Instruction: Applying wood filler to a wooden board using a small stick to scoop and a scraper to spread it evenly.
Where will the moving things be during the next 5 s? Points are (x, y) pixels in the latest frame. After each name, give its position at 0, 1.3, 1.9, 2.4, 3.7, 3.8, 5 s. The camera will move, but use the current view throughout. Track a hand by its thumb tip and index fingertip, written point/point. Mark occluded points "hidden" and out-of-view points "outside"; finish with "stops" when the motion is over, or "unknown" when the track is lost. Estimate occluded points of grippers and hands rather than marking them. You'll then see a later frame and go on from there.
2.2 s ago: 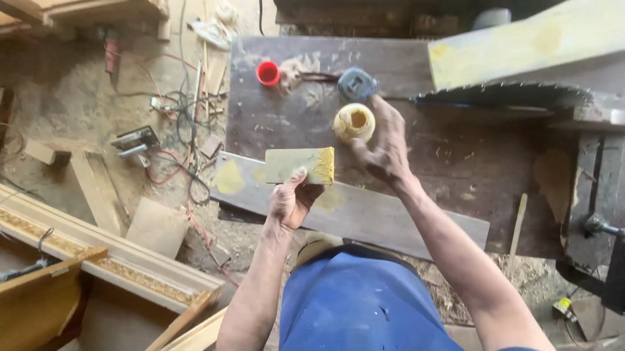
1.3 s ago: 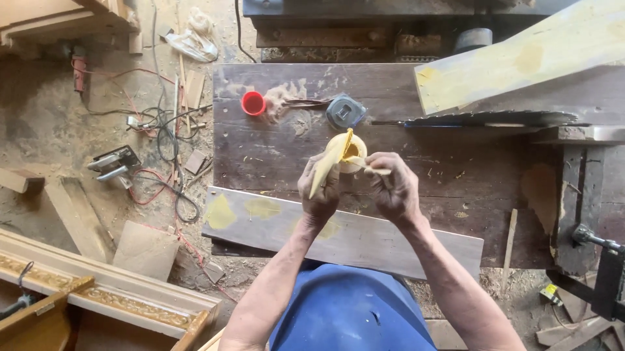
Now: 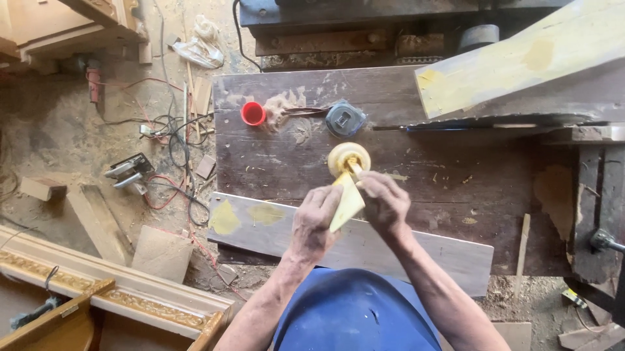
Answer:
pale yellow plastic scraper: (347, 202) (296, 180) (329, 174) (304, 161) (251, 215) (250, 218) (244, 235)
small flat stick with yellow tip: (356, 171) (364, 182) (367, 189) (370, 189) (348, 167) (349, 161) (356, 166)
left hand: (333, 220)/(341, 188) (316, 182)/(312, 187) (336, 175)/(331, 179) (317, 166)/(313, 168) (264, 220)/(265, 226) (263, 224)/(263, 228) (253, 238)/(251, 239)
right hand: (363, 183)/(358, 183) (363, 191)/(366, 191) (369, 207)/(371, 204) (375, 208)/(378, 204) (347, 163)/(349, 165) (349, 158)/(347, 160) (360, 158)/(358, 164)

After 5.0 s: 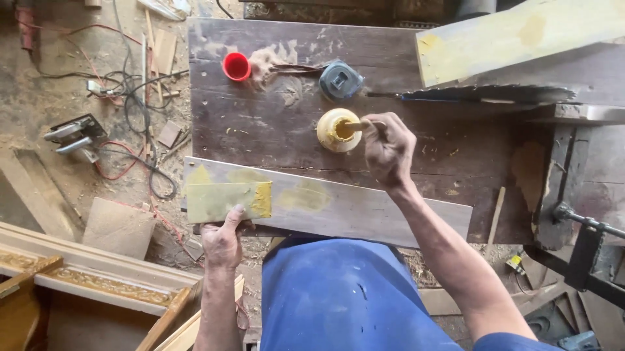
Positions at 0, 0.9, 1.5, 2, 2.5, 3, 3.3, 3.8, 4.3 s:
pale yellow plastic scraper: (228, 201) (223, 220) (225, 226) (270, 232) (376, 217) (354, 211) (360, 217) stops
small flat stick with yellow tip: (358, 127) (380, 126) (384, 137) (413, 214) (418, 236) (411, 237) (409, 242) (422, 238) (450, 212)
left hand: (239, 204)/(236, 205) (235, 225)/(230, 220) (234, 227)/(229, 224) (280, 240)/(276, 236) (389, 229)/(382, 221) (363, 218)/(357, 212) (369, 226)/(365, 224) (370, 216)/(365, 214) (374, 219)/(367, 220)
right hand: (365, 118)/(360, 126) (414, 127)/(405, 130) (416, 136)/(407, 139) (443, 210)/(439, 211) (434, 240)/(429, 246) (430, 255)/(426, 256) (417, 259)/(419, 255) (438, 258)/(439, 258) (468, 238)/(470, 233)

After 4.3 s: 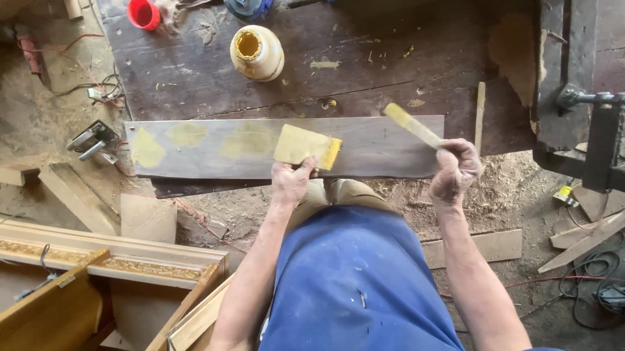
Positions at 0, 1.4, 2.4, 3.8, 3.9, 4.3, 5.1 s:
pale yellow plastic scraper: (307, 147) (242, 148) (261, 131) (267, 161) (297, 164) (292, 157) (300, 147)
small flat stick with yellow tip: (415, 128) (401, 140) stops
long grey board with yellow patches: (286, 148) (271, 132) stops
left hand: (322, 151)/(317, 154) (253, 159)/(251, 159) (257, 152)/(251, 130) (266, 166)/(253, 155) (295, 172)/(283, 156) (284, 160)/(285, 148) (289, 154)/(284, 143)
right hand: (441, 153)/(441, 147) (430, 162)/(432, 156) stops

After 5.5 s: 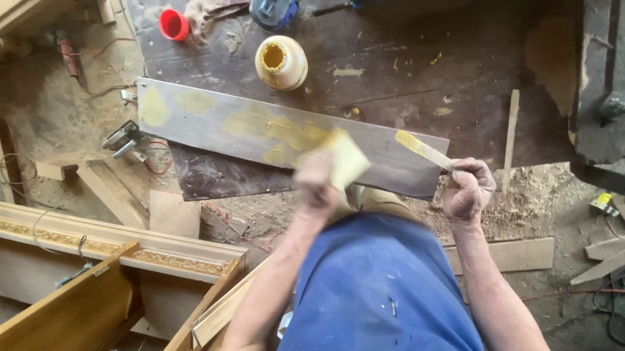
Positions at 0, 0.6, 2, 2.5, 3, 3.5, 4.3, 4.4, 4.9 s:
pale yellow plastic scraper: (345, 160) (293, 135) (294, 151) (269, 142) (270, 139) (289, 152) (365, 148) (364, 145) (365, 151)
small flat stick with yellow tip: (425, 150) (423, 150) (429, 148) (434, 150) (437, 149) (432, 147) (438, 145) stops
left hand: (329, 167)/(329, 151) (290, 149)/(294, 133) (290, 149)/(288, 145) (263, 133)/(270, 127) (259, 132)/(270, 126) (278, 150)/(280, 139) (371, 165)/(363, 172) (365, 159)/(363, 165) (350, 158)/(353, 162)

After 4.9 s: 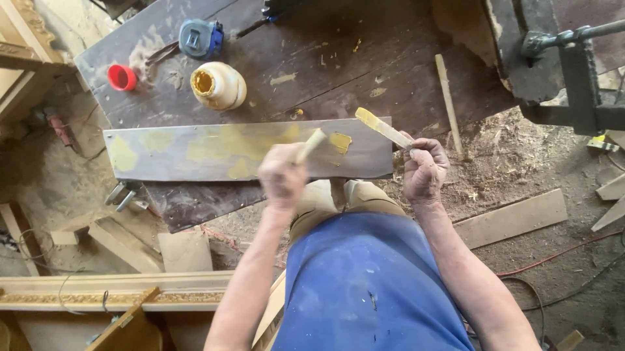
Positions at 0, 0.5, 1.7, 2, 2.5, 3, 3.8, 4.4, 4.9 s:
pale yellow plastic scraper: (310, 147) (313, 176) (280, 172) (266, 169) (300, 173) (292, 193) (288, 174) (314, 189) (318, 180)
small flat stick with yellow tip: (385, 129) (336, 144) (354, 117) stops
long grey board with yellow patches: (249, 151) (212, 157) (208, 154) stops
left hand: (298, 157)/(300, 160) (295, 184)/(302, 167) (273, 177)/(277, 164) (262, 178)/(265, 166) (291, 175)/(299, 165) (284, 189)/(289, 180) (283, 172)/(290, 163) (310, 188)/(314, 178) (308, 177)/(320, 169)
right hand: (411, 152)/(413, 146) (364, 167)/(363, 161) (332, 201)/(335, 162) (335, 201)/(335, 163) (338, 202)/(339, 166) (340, 203)/(339, 167) (339, 204)/(340, 168) (341, 207)/(346, 172) (338, 204)/(353, 186)

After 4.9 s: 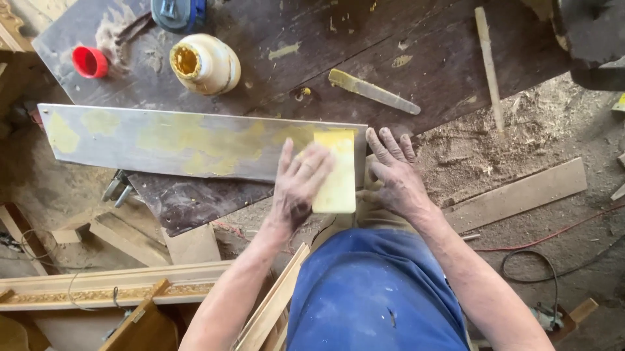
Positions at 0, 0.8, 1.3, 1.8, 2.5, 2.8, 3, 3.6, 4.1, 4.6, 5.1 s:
pale yellow plastic scraper: (334, 172) (332, 185) (322, 201) (338, 167) (347, 166) (331, 211) (314, 215) (338, 209) (297, 197) (292, 218) (289, 207)
long grey board with yellow patches: (204, 144) (204, 143) (202, 143) (200, 144) (199, 144) (202, 145) (206, 145) (205, 145) (177, 134) stops
left hand: (322, 168)/(336, 158) (322, 181)/(338, 173) (308, 194)/(324, 185) (325, 165)/(336, 156) (331, 165)/(342, 156) (320, 206)/(329, 198) (306, 210)/(316, 201) (324, 206)/(334, 197) (298, 203)/(281, 192) (274, 222)/(278, 205) (283, 212)/(285, 201)
right hand: (356, 195)/(373, 174) (359, 195)/(374, 176) (361, 195)/(375, 179) (364, 194)/(378, 179) (366, 191)/(376, 178) (361, 193)/(376, 177) (357, 196)/(370, 165) (357, 196)/(361, 148) (324, 200)/(331, 164) stops

